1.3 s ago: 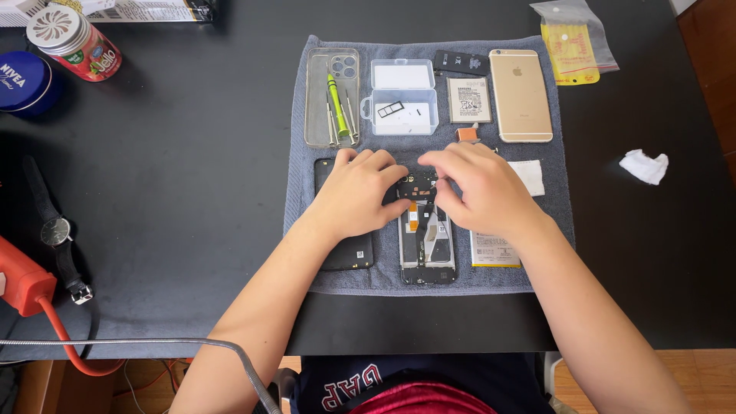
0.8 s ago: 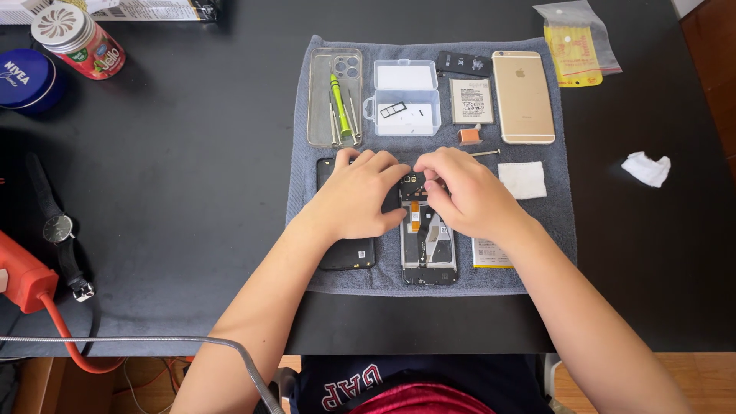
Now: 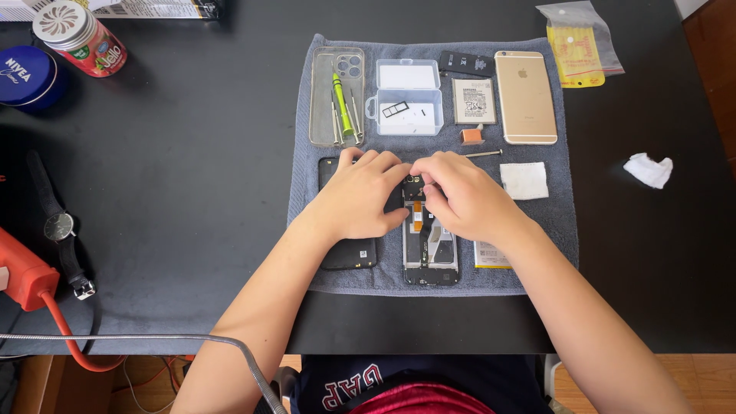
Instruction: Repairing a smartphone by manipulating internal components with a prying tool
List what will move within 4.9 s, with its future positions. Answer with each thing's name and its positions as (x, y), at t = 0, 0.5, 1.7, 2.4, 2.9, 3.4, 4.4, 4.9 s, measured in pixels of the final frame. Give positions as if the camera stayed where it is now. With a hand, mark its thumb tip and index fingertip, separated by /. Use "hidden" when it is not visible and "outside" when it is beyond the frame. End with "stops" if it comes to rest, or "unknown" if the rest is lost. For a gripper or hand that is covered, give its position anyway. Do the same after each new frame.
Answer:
right hand: (430, 184)/(417, 179) (411, 174)/(415, 187) (410, 173)/(404, 173) (414, 174)/(402, 164) (418, 178)/(400, 168) (420, 182)/(403, 176) stops

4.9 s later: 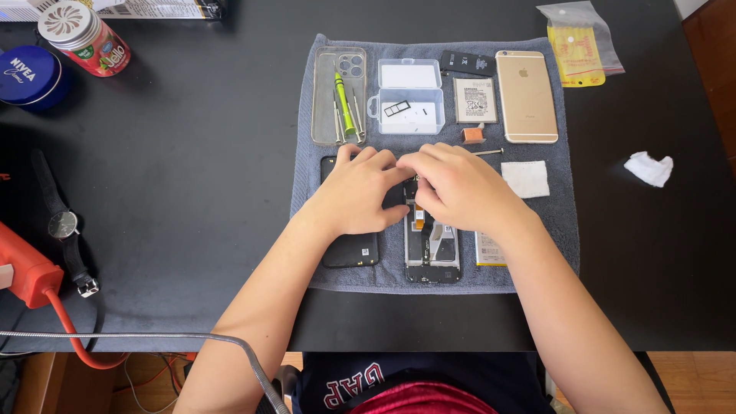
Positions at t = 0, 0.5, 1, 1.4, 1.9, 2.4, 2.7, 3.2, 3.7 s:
small thin metal prying tool: hidden hidden hidden hidden hidden hidden (418, 177) (443, 147) (464, 167)
left hand: (405, 212)/(408, 179) (404, 212)/(405, 182) (405, 213)/(408, 180) (405, 212)/(408, 179) (404, 213)/(407, 181) (405, 212)/(409, 178) (405, 211)/(409, 178) (407, 208)/(409, 175) (413, 205)/(416, 166)
right hand: (424, 179)/(404, 173) (422, 172)/(410, 177) (422, 176)/(405, 175) (428, 179)/(407, 175) (420, 171)/(412, 178) (424, 178)/(407, 177) (426, 178)/(410, 176) (447, 142)/(445, 141) (474, 178)/(474, 174)

